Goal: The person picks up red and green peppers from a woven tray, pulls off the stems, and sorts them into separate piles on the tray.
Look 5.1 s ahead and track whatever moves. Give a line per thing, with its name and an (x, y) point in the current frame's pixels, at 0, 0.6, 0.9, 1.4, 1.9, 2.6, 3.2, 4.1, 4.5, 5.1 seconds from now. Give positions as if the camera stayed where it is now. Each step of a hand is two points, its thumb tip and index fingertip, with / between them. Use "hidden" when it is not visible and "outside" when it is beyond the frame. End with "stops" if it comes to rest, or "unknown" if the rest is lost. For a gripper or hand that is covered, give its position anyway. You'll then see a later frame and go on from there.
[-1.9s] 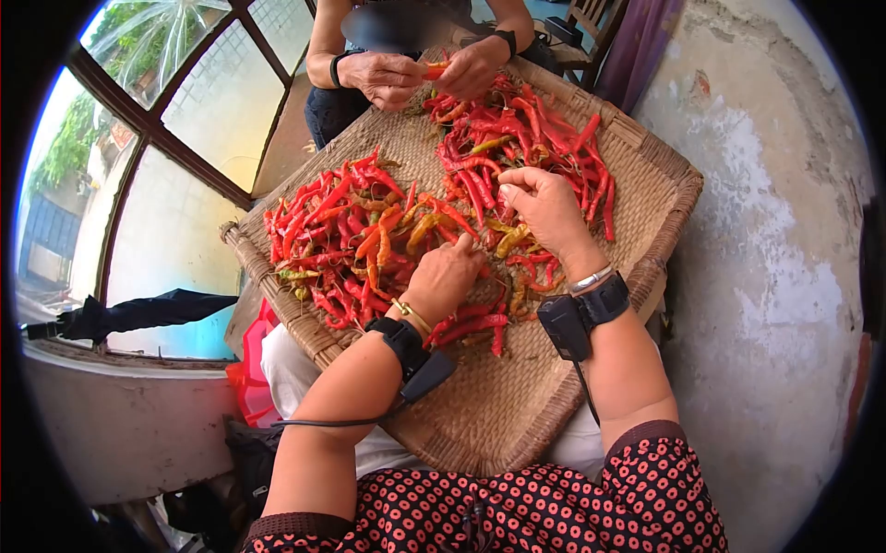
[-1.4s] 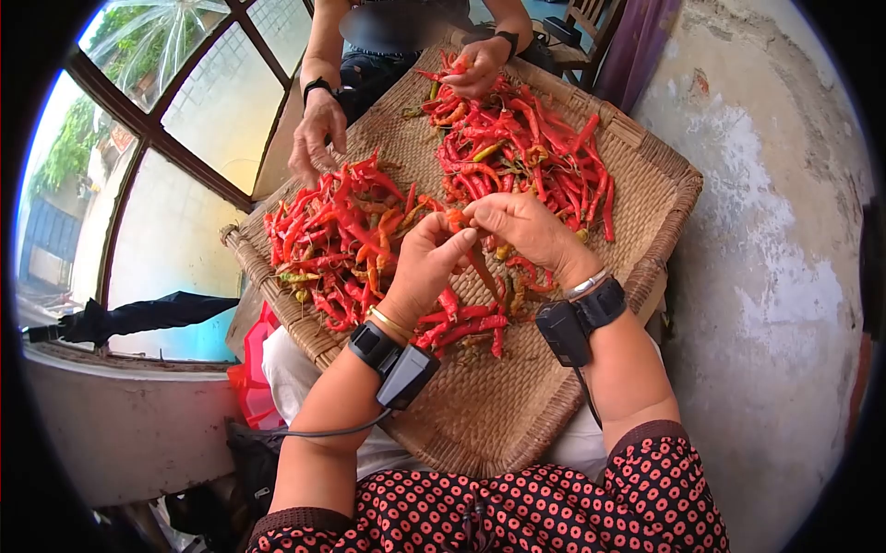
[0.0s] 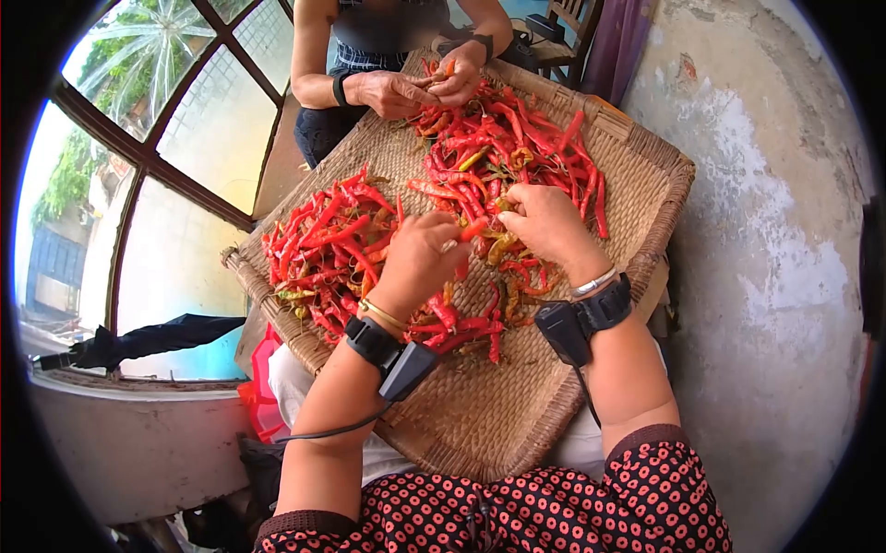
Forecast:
small yellow-green pepper: (507, 206) (510, 196) (510, 197) (523, 190) (524, 126) hidden hidden hidden hidden hidden
thin yellow-green pepper: hidden hidden (486, 229) (466, 214) (461, 220) hidden hidden hidden hidden hidden
long yellow-green pepper: hidden hidden hidden hidden hidden (483, 237) (434, 212) (439, 151) hidden hidden
yellow-green pepper: hidden hidden hidden hidden hidden hidden hidden (488, 250) (447, 161) (414, 179)
left hand: (465, 255)/(463, 240) (464, 231)/(478, 212) (459, 234)/(468, 219) (452, 219)/(454, 216) (445, 225)/(445, 226) (411, 175)/(422, 159) (426, 230)/(432, 237) (517, 278)/(513, 292) (451, 195)/(452, 180) (456, 238)/(446, 232)
right hand: (503, 217)/(512, 210) (509, 208)/(518, 200) (507, 210)/(516, 199) (516, 199)/(524, 194) (522, 152)/(527, 131) (506, 245)/(508, 240) (511, 245)/(521, 241) (478, 229)/(486, 228) (515, 173)/(519, 173) (489, 209)/(496, 207)

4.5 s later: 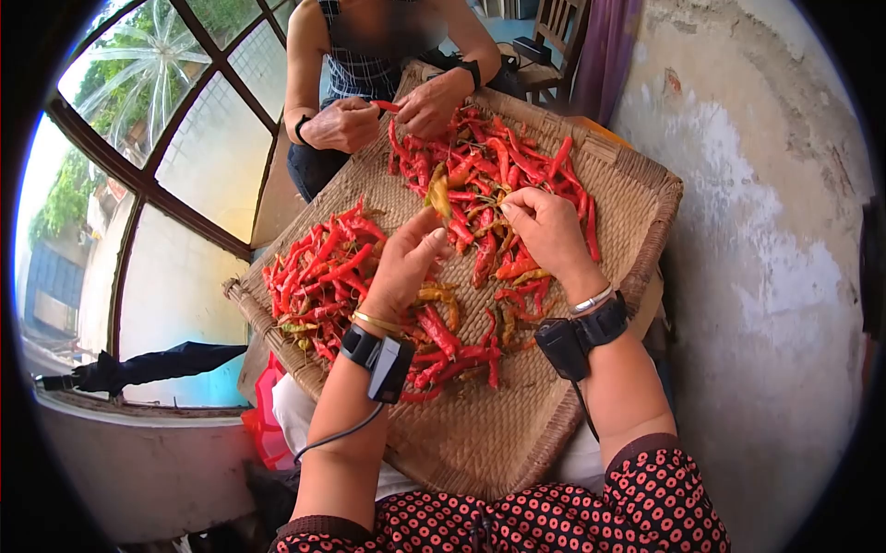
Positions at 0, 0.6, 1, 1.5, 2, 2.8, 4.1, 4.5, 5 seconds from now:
yellow-green pepper: (440, 196) (409, 214) (409, 214) (409, 214) hidden hidden hidden hidden hidden
curved yellow-green pepper: (443, 296) (443, 296) (443, 296) (457, 276) (465, 264) (474, 214) stops
thick red pepper: hidden hidden hidden hidden (470, 312) (470, 312) (471, 264) (484, 243) (488, 248)
left hand: (445, 230)/(446, 215) (451, 269)/(442, 263) (456, 274)/(448, 263) (441, 299)/(440, 290) (467, 274)/(464, 278) (458, 279)/(450, 298) (457, 256)/(467, 260) (450, 235)/(455, 237) (494, 279)/(498, 291)
right hand: (505, 206)/(509, 205) (482, 242)/(488, 239) (485, 248)/(493, 248) (474, 253)/(475, 240) (477, 265)/(467, 248) (488, 256)/(492, 244) (471, 286)/(479, 275) (493, 263)/(501, 261) (485, 241)/(484, 245)

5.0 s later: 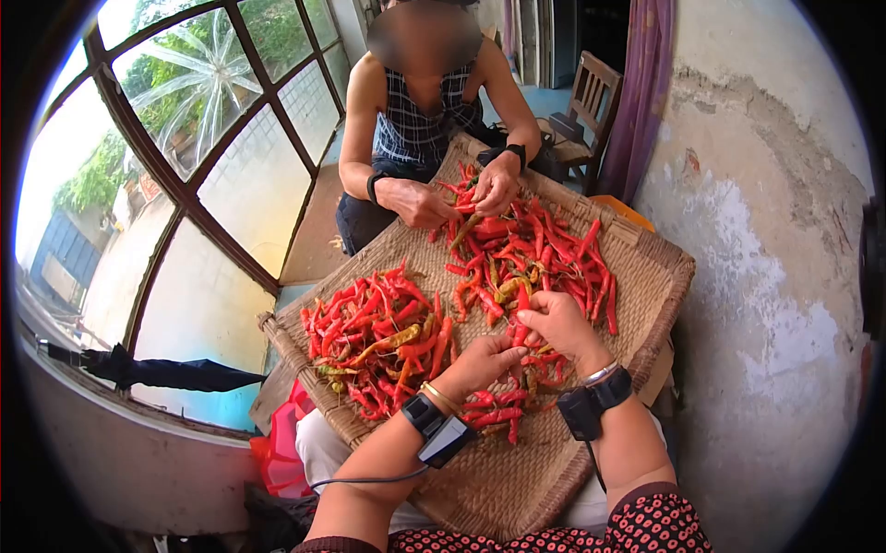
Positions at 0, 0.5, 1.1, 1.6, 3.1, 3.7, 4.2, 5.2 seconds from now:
red pepper: hidden hidden hidden hidden (513, 416) (499, 361) (479, 369) (522, 309)
left hand: (526, 346)/(528, 357) (496, 319)/(487, 297) (507, 437)/(509, 425) (512, 394)/(503, 385) (500, 434)/(494, 421) (481, 397)/(481, 388) (471, 387)/(465, 383) (482, 406)/(476, 399)
right hand: (522, 313)/(520, 316) (542, 286)/(537, 292) (553, 305)/(549, 309) (546, 371)/(545, 363) (541, 392)/(537, 375) (527, 390)/(527, 387) (527, 353)/(521, 349) (528, 317)/(526, 316)

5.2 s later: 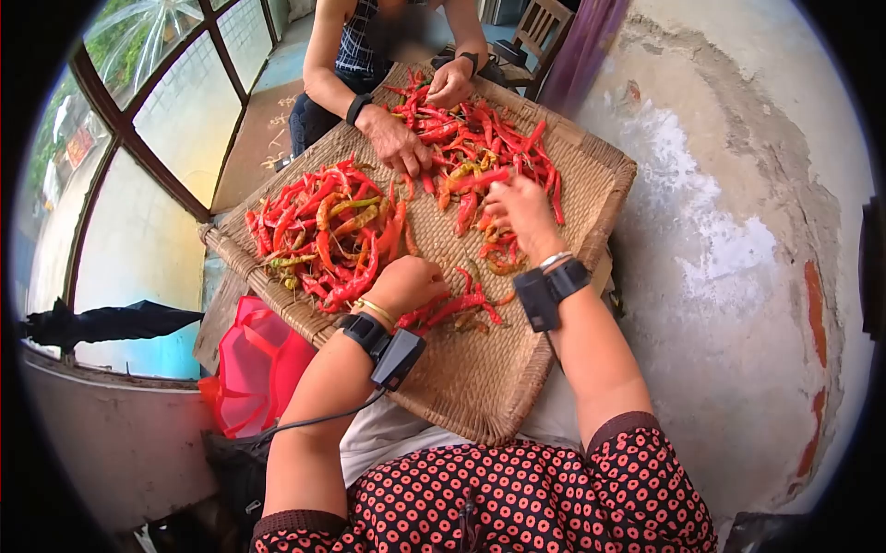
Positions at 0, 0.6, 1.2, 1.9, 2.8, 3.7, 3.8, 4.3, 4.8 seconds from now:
slender red pepper: hidden hidden hidden (469, 304) (477, 302) (457, 292) (460, 271) (486, 296) (492, 221)
left hand: (445, 284)/(437, 280) (455, 298)/(445, 289) (448, 276)/(440, 277) (453, 278)/(447, 271) (450, 315)/(447, 303) (448, 270)/(450, 269) (435, 258)/(430, 251) (435, 300)/(427, 290) (445, 283)/(439, 270)
right hand: (491, 186)/(486, 188) (460, 287)/(469, 278) (466, 243)/(474, 252) (455, 256)/(460, 262) (475, 277)/(476, 264) (469, 298)/(473, 299) (472, 282)/(477, 284) (489, 299)/(496, 290) (491, 225)/(488, 227)

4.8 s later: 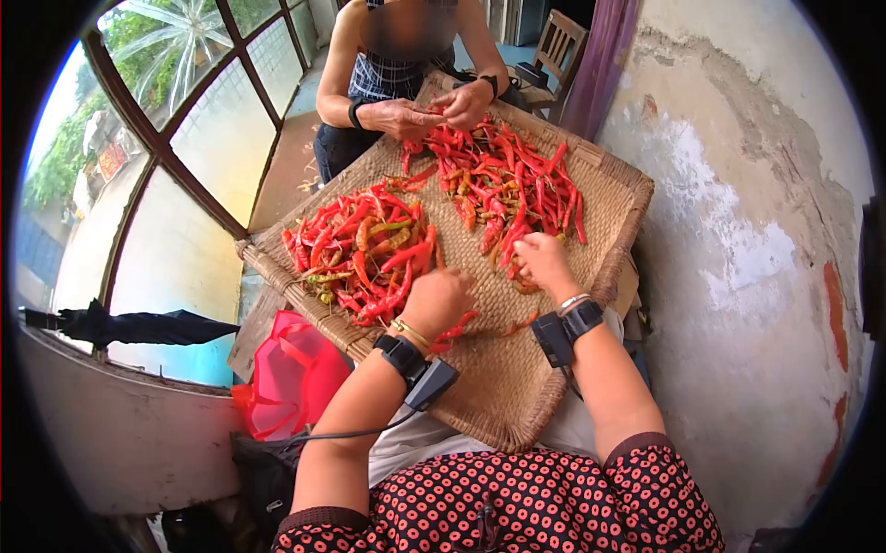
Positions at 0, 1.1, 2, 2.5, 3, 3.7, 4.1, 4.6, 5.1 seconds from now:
long red pepper: hidden hidden hidden hidden hidden hidden (488, 264) (529, 169) hidden
left hand: (471, 299)/(466, 287) (486, 282)/(486, 267) (491, 284)/(505, 249) (482, 280)/(485, 255) (464, 275)/(456, 269) (445, 274)/(439, 254) (453, 266)/(441, 261) (447, 250)/(444, 252) (456, 243)/(454, 243)
right hand: (514, 244)/(512, 247) (498, 269)/(496, 262) (493, 266)/(482, 263) (501, 276)/(494, 270) (529, 224)/(530, 211) (479, 283)/(481, 264) (499, 248)/(497, 246) (556, 181)/(550, 171) (472, 287)/(474, 280)

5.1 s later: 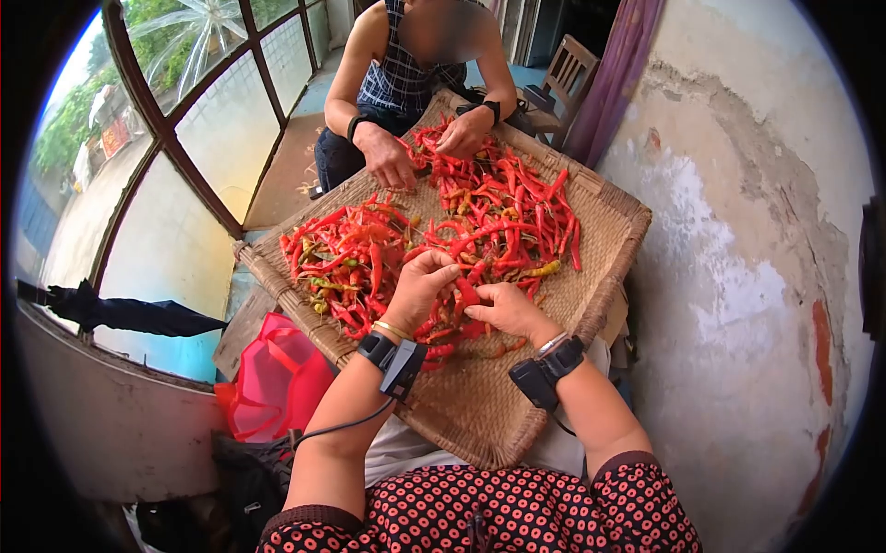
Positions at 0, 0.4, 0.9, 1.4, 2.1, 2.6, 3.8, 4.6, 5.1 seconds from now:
short red pepper: (468, 293) (511, 265) hidden hidden hidden hidden hidden hidden hidden
long thin red pepper: hidden hidden (459, 263) (507, 247) (523, 262) hidden hidden hidden hidden
red pepper: hidden hidden hidden hidden (480, 288) (536, 266) hidden hidden hidden
red pepper: hidden hidden hidden hidden hidden hidden hidden (498, 306) (522, 274)
left hand: (454, 264)/(452, 265) (447, 286)/(436, 266) (450, 295)/(440, 263) (440, 283)/(442, 267) (470, 298)/(479, 279) (462, 280)/(466, 267) (449, 316)/(437, 294) (449, 323)/(436, 310) (450, 323)/(437, 312)
right hand: (467, 309)/(469, 302) (530, 257)/(522, 258) (473, 281)/(474, 276) (541, 231)/(539, 232) (485, 297)/(475, 281) (553, 243)/(542, 247) (473, 312)/(481, 310) (493, 297)/(507, 290) (530, 288)/(534, 293)

